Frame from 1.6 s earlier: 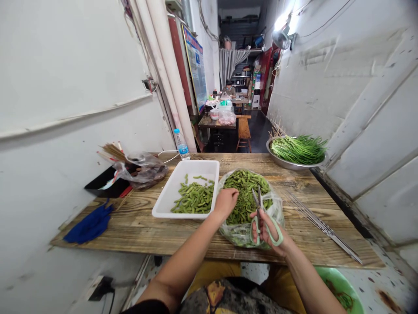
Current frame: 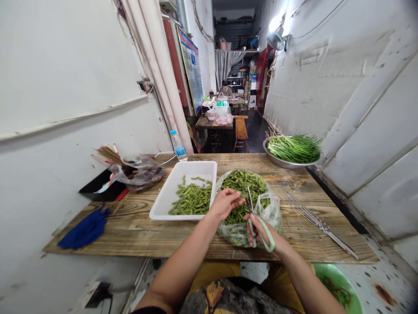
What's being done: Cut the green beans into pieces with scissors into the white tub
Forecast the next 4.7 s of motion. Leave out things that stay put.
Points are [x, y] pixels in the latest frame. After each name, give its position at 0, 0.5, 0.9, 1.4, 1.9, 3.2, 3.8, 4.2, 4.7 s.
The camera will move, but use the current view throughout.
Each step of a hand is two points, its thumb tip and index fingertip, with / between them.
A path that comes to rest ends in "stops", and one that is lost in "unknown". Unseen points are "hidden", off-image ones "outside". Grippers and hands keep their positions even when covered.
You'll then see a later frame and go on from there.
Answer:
green bean pod: hidden hidden hidden hidden hidden hidden hidden [241, 187] [241, 201]
left hand: [243, 192]/[235, 195] [238, 195]/[233, 198] [221, 188]/[224, 186] [233, 196]/[235, 193] [242, 198]/[242, 197] [241, 195]/[236, 198] [221, 186]/[225, 182] [242, 188]/[243, 191] [244, 199]/[242, 205]
right hand: [249, 214]/[245, 220] [249, 214]/[248, 223] [257, 209]/[249, 216] [257, 213]/[252, 219] [249, 216]/[250, 224] [250, 212]/[247, 220] [255, 208]/[249, 215] [257, 211]/[252, 218] [244, 217]/[248, 224]

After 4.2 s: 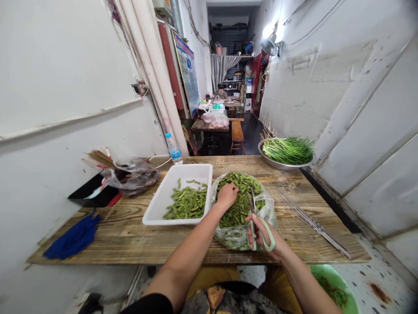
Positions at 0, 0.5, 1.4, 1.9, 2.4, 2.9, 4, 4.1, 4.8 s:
scissors with pale green handles: [256, 220] [249, 222] [249, 221] [248, 222] [250, 220] [252, 221] [249, 222] stops
green bean pod: [236, 189] [236, 203] [230, 198] [235, 205] [205, 186] hidden hidden hidden hidden
left hand: [237, 191]/[239, 193] [239, 201]/[237, 207] [234, 194]/[230, 197] [237, 199]/[232, 201] [209, 190]/[209, 187] [227, 207]/[229, 207] [240, 205]/[239, 206] [239, 202]/[237, 202] [238, 197]/[231, 204]
right hand: [252, 213]/[247, 221] [239, 219]/[243, 226] [245, 214]/[240, 222] [240, 218]/[243, 229] [244, 214]/[242, 221] [245, 216]/[243, 222] [240, 219]/[243, 228] [240, 219]/[243, 227] [240, 217]/[239, 225]

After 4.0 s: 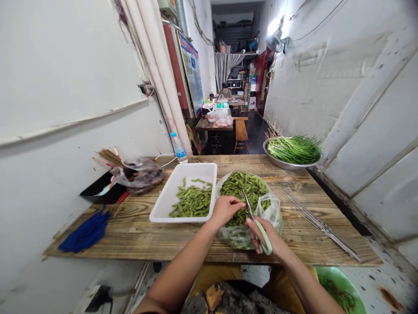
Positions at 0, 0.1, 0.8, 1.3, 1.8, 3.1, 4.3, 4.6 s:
green bean pod: [245, 205] [244, 203] [240, 205] [212, 188] hidden hidden hidden hidden
left hand: [245, 204]/[244, 205] [245, 201]/[242, 202] [243, 196]/[236, 204] [216, 188]/[213, 187] [233, 196]/[233, 199] [237, 192]/[236, 192] [227, 193]/[230, 194] [233, 191]/[235, 195]
right hand: [245, 219]/[249, 228] [246, 218]/[249, 226] [245, 216]/[244, 225] [249, 215]/[246, 222] [255, 214]/[249, 221] [250, 216]/[245, 222] [256, 211]/[248, 219] [257, 214]/[251, 221]

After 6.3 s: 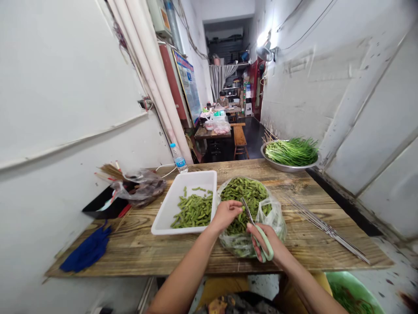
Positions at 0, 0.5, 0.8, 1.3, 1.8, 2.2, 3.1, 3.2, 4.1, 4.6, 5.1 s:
left hand: [242, 210]/[243, 206] [238, 200]/[235, 200] [237, 200]/[234, 200] [231, 200]/[234, 204] [232, 199]/[235, 201] [240, 204]/[242, 202] [240, 204]/[237, 203] [239, 203]/[235, 202] [214, 193]/[216, 188] [230, 190]/[233, 193] [236, 204]/[238, 203]
right hand: [247, 222]/[249, 234] [247, 220]/[248, 231] [246, 219]/[247, 230] [253, 219]/[248, 226] [255, 222]/[251, 230] [249, 220]/[252, 229] [249, 222]/[247, 229] [249, 223]/[247, 230] [253, 219]/[247, 228] [256, 224]/[251, 231] [248, 222]/[250, 232]

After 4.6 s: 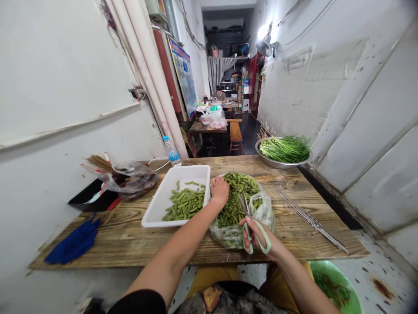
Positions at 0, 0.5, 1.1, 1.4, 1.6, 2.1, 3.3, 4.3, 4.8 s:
left hand: [223, 185]/[226, 188] [228, 199]/[230, 197] [233, 203]/[233, 202] [231, 198]/[230, 198] [231, 196]/[230, 197] [232, 202]/[233, 211] [225, 189]/[226, 193] [236, 200]/[237, 206] [235, 199]/[236, 200]
right hand: [246, 217]/[241, 224] [239, 215]/[241, 225] [237, 216]/[240, 226] [240, 215]/[240, 224] [240, 216]/[240, 225] [237, 219]/[241, 228] [244, 218]/[242, 225] [239, 220]/[243, 228] [240, 220]/[244, 226]

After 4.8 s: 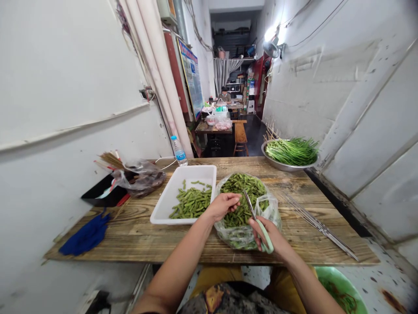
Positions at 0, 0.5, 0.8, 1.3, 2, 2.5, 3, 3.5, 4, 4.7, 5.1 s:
green bean pod: hidden hidden hidden hidden hidden [244, 207] [238, 201] [237, 201] [240, 205] hidden hidden
left hand: [242, 199]/[243, 200] [238, 192]/[234, 194] [241, 194]/[233, 196] [230, 196]/[225, 197] [233, 196]/[232, 200] [245, 206]/[244, 210] [241, 201]/[240, 200] [241, 201]/[236, 198] [243, 205]/[236, 204] [227, 190]/[228, 193] [239, 195]/[241, 193]

